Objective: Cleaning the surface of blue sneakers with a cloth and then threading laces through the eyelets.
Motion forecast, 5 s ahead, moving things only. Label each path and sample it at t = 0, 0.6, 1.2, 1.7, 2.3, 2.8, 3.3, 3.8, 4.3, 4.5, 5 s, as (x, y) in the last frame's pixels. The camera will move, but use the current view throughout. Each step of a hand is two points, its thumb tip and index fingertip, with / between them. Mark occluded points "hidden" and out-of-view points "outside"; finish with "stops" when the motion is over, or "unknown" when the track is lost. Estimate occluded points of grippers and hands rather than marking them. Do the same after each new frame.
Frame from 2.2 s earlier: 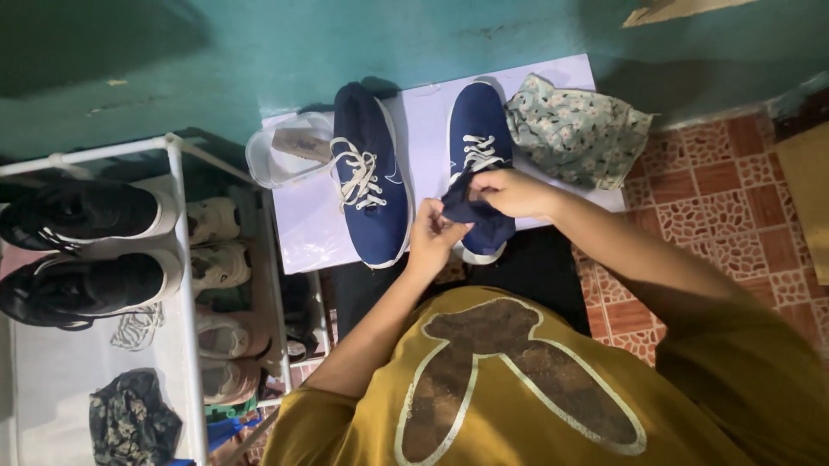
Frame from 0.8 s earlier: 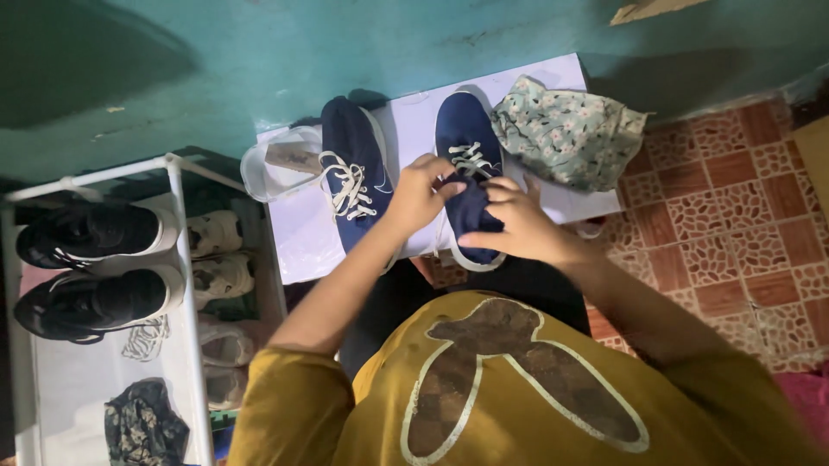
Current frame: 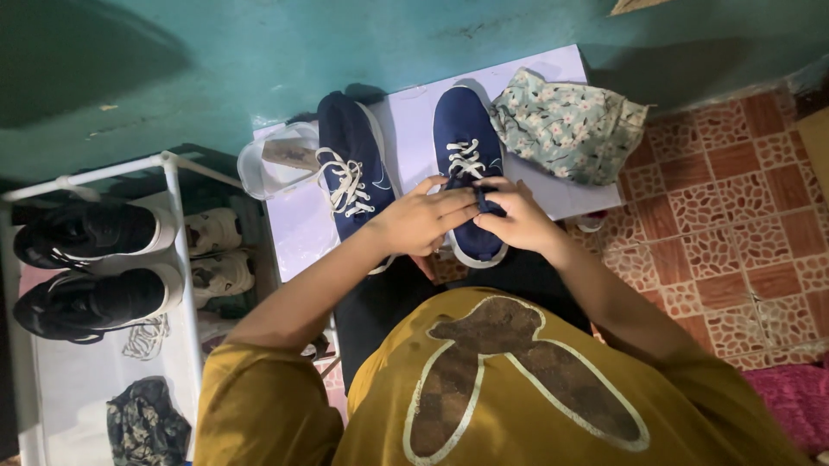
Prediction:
left hand: (442, 224)/(478, 206) (454, 248)/(466, 214) (446, 234)/(464, 220) (449, 241)/(464, 216) (449, 241)/(476, 219) (457, 238)/(482, 203) (454, 234)/(469, 207) (461, 203)/(457, 205) (456, 227)/(458, 228) (452, 234)/(461, 224) (454, 240)/(465, 227)
right hand: (477, 219)/(477, 213) (501, 205)/(479, 185) (486, 232)/(474, 216) (471, 242)/(485, 237) (487, 232)/(474, 220) (496, 231)/(487, 216) (514, 247)/(500, 222) (498, 253)/(483, 219) (496, 235)/(481, 208) (480, 196)/(478, 179) (471, 176)/(476, 171)

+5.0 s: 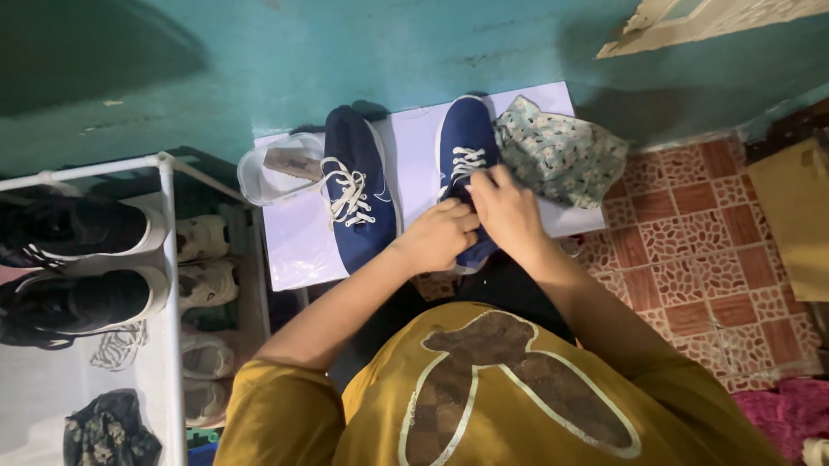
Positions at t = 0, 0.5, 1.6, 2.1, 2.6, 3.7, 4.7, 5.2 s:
dark navy sock: (471, 220) (462, 208) (452, 207) (457, 203) (450, 203) (470, 198) (469, 180) (468, 184)
left hand: (452, 251)/(465, 239) (442, 235)/(460, 224) (432, 209)/(444, 190) (442, 198)/(460, 168) (461, 220)/(432, 164) (457, 200)/(461, 164) (459, 190)/(456, 174) (446, 178)/(437, 141)
right hand: (472, 190)/(477, 185) (464, 150)/(476, 131) (471, 203)/(464, 172) (471, 188)/(469, 179) (443, 187)/(450, 163) (476, 182)/(479, 179) (466, 196)/(475, 171) (458, 199)/(454, 189)

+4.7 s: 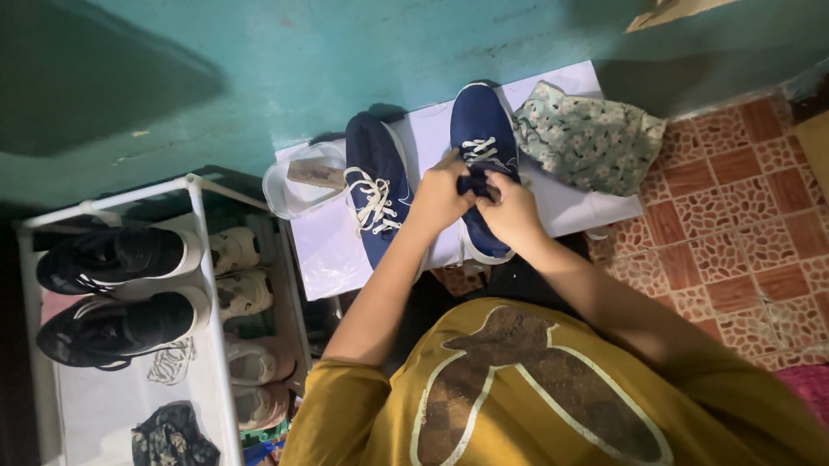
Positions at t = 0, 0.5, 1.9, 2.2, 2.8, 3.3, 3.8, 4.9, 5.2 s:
navy blue sneaker with white laces: (484, 163) (483, 164) (477, 173) (476, 173) (477, 173) (467, 173) (460, 171) (465, 170) (466, 167)
dark navy sock: (481, 185) (480, 190) (483, 214) (481, 214) (479, 218) (483, 217) (479, 215) (475, 219) (471, 223)
left hand: (471, 196)/(467, 180) (456, 186)/(445, 149) (448, 219)/(480, 204) (444, 229)/(468, 210) (447, 223)/(456, 212) (470, 215)/(467, 209) (473, 202)/(465, 180) (454, 209)/(458, 201) (457, 206)/(458, 181)
right hand: (479, 202)/(486, 175) (471, 205)/(466, 195) (514, 210)/(494, 217) (516, 230)/(486, 218) (498, 211)/(493, 212) (510, 196)/(483, 193) (490, 195)/(494, 189) (499, 219)/(488, 219) (502, 225)/(481, 201)

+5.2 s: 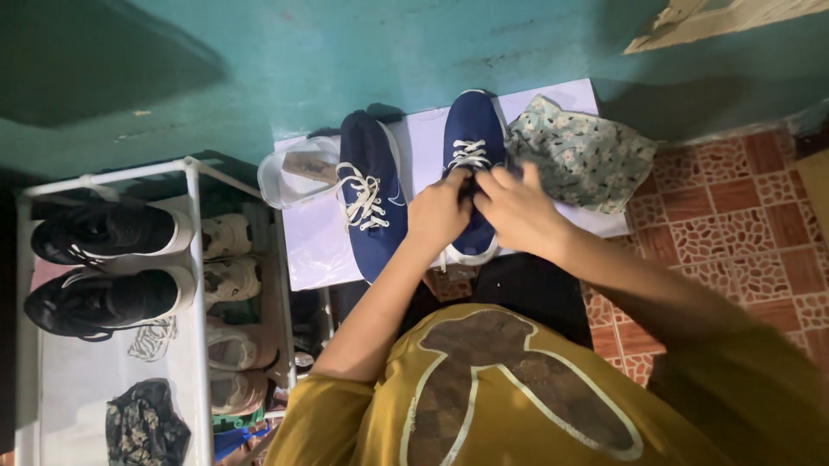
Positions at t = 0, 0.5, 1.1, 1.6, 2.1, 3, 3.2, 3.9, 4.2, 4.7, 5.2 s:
navy blue sneaker with white laces: (473, 166) (465, 165) (449, 175) (452, 172) (494, 174) (459, 227) (455, 240) (496, 180) (492, 192) (501, 180) (504, 185)
pale green floral cloth: (580, 153) (574, 148) (514, 129) (497, 236) (649, 130) (493, 158) (494, 175) (639, 71) (564, 124) (654, 108) (570, 106)
dark navy sock: (474, 220) (463, 194) (420, 195) (430, 196) hidden hidden hidden hidden hidden (483, 229) (488, 232)
left hand: (461, 202)/(464, 179) (491, 257)/(482, 217) (445, 239)/(423, 222) (458, 241)/(436, 220) (483, 236)/(507, 229) (442, 254)/(442, 248) (430, 261)/(430, 258) (460, 198)/(446, 174) (472, 186)/(448, 179) (465, 177)/(448, 181) (463, 179)/(455, 187)
right hand: (503, 225)/(485, 200) (524, 158)/(532, 129) (499, 131)/(498, 120) (490, 240)/(482, 230) (670, 133)/(663, 114) (439, 180)/(453, 168) (411, 220)/(422, 185) (697, 52)/(680, 46) (524, 99)/(540, 127) (718, 50)/(698, 48) (597, 57)/(589, 80)

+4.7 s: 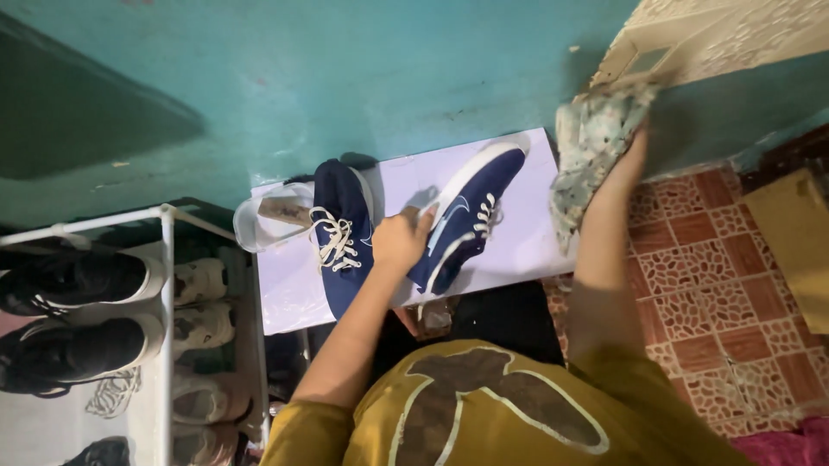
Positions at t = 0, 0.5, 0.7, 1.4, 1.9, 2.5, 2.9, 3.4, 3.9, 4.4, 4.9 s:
navy blue sneaker with white laces: (466, 215) (470, 219) (462, 208) (443, 184) (445, 181) (424, 185) (428, 211) (427, 215) (433, 219) (427, 222) (422, 226)
pale green floral cloth: (593, 149) (523, 148) (533, 164) (493, 209) (483, 234) (483, 239) (511, 205) (503, 220) stops
dark navy sock: (453, 261) (457, 264) (448, 259) (441, 270) (435, 276) (451, 254) (445, 248) (435, 250) (440, 253) (394, 266) (415, 156)
left hand: (433, 213)/(418, 217) (431, 216)/(425, 223) (416, 227)/(424, 233) (400, 217)/(413, 230) (399, 209)/(410, 223) (445, 232)/(388, 190) (441, 224)/(401, 205) (432, 252)/(395, 205) (428, 247)/(397, 224) (398, 226)/(400, 210) (449, 206)/(452, 210)
right hand: (639, 101)/(624, 98) (543, 106)/(539, 125) (547, 140)/(536, 136) (511, 175)/(506, 169) (495, 195)/(484, 196) (495, 208)/(483, 215) (514, 174)/(520, 177) (438, 248)/(444, 203) (461, 227)/(464, 230) (499, 218)/(529, 181) (495, 215)/(497, 203)

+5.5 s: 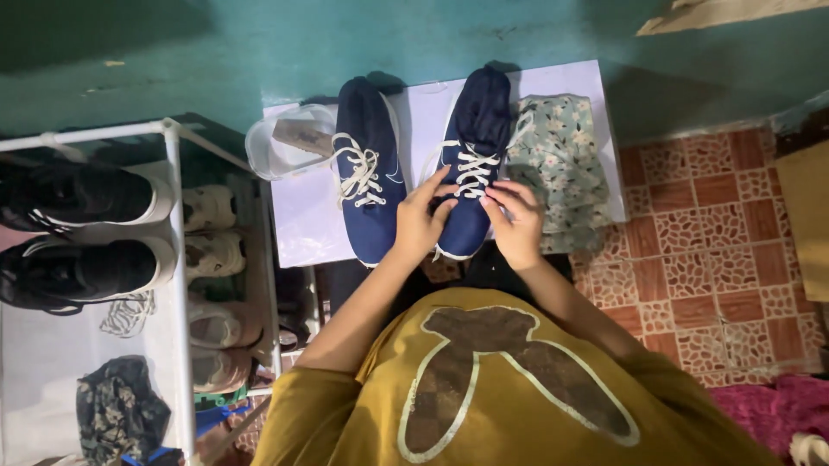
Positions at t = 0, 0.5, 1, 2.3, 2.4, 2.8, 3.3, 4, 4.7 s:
left hand: (455, 202)/(450, 166) (465, 196)/(469, 164) (468, 198)/(466, 178) (463, 183)/(454, 148) (465, 182)/(461, 155) (474, 183)/(474, 162) (467, 170)/(460, 142) (469, 172)/(462, 136) (458, 173)/(448, 133)
right hand: (483, 198)/(487, 186) (492, 186)/(492, 191) (499, 184)/(498, 183) (488, 184)/(495, 174) (490, 183)/(492, 174) (490, 175)/(493, 178) (490, 172)/(497, 164) (495, 167)/(504, 160) (505, 172)/(511, 154)

